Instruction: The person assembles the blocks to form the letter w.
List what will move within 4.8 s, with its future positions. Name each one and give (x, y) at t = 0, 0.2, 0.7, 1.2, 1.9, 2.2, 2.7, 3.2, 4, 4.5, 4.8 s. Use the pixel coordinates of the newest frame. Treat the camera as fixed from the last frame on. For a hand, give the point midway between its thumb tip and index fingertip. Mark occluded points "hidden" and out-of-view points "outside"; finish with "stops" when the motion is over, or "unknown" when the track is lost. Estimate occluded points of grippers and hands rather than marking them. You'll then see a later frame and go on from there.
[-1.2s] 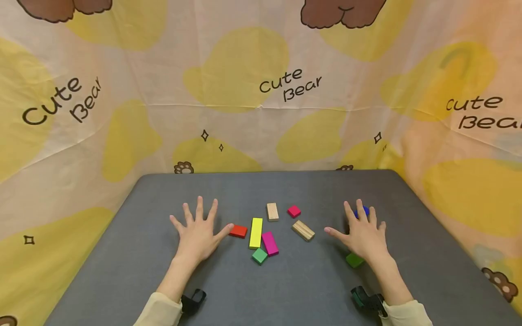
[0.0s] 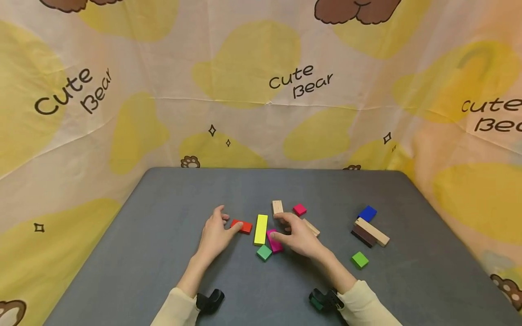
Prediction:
long yellow block: (261, 229) (261, 229) (261, 229) (259, 230) (258, 237) (257, 241) (257, 242) (257, 245) (252, 247) (248, 245) (248, 244)
teal-green square block: (264, 253) (264, 253) (264, 253) (264, 253) (262, 260) (262, 263) (263, 264) (262, 269) (258, 273) stops
right hand: (270, 225) (270, 223) (265, 226) (259, 222) (256, 229) (254, 232) (257, 240) (257, 245) (251, 246) (249, 244) (248, 248)

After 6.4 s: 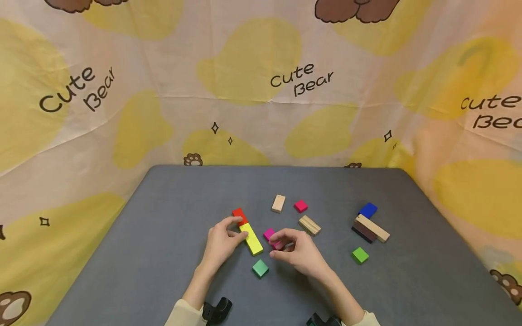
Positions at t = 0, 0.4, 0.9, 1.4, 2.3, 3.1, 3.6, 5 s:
teal-green square block: (260, 268) (260, 268) (260, 268) (260, 266) (261, 267) (270, 256) (269, 253) (269, 248)
right hand: (267, 249) (265, 255) (259, 260) (260, 264) (260, 268) (269, 257) (267, 256) (267, 250)

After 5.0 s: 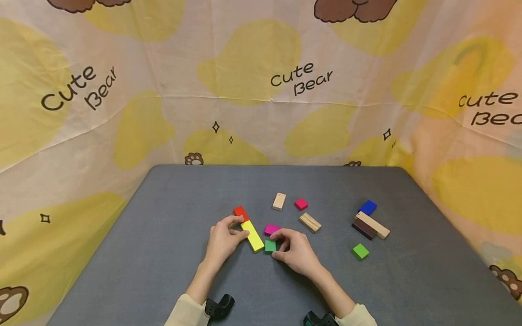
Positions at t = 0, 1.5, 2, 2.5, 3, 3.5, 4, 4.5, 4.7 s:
magenta rectangular block: (273, 231) (273, 231) (273, 231) (276, 232) (276, 231) (283, 231) (285, 237) stops
right hand: (268, 249) (276, 236) (271, 227) (271, 230) (273, 230) (279, 230) (283, 238) stops

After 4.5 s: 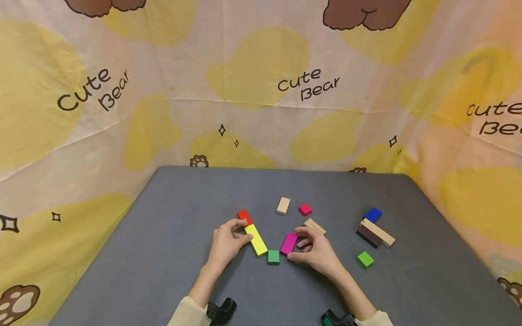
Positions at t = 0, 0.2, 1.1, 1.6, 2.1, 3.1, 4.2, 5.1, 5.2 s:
right hand: (288, 244) (287, 244) (288, 241) (288, 241) (286, 242) (285, 243) (305, 229) stops

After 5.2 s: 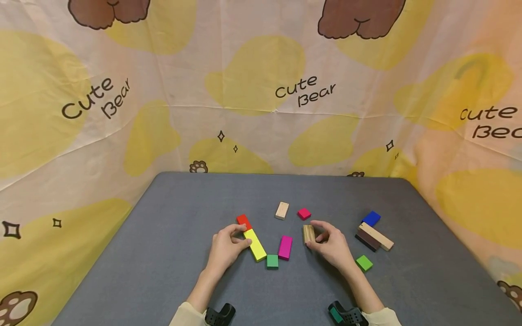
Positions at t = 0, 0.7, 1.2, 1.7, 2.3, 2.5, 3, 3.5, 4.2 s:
striped wood-grain block: (309, 235) (309, 235) (309, 235) (305, 234) (294, 226) (292, 226) stops
right hand: (306, 234) (306, 235) (306, 236) (305, 236) (295, 225) (292, 223) stops

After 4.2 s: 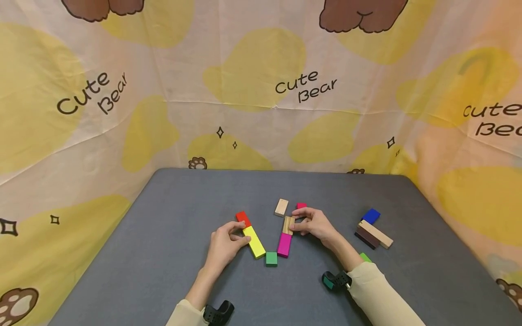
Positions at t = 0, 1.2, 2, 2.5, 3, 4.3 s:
right hand: (289, 222) (290, 219) (301, 206) (301, 209) stops

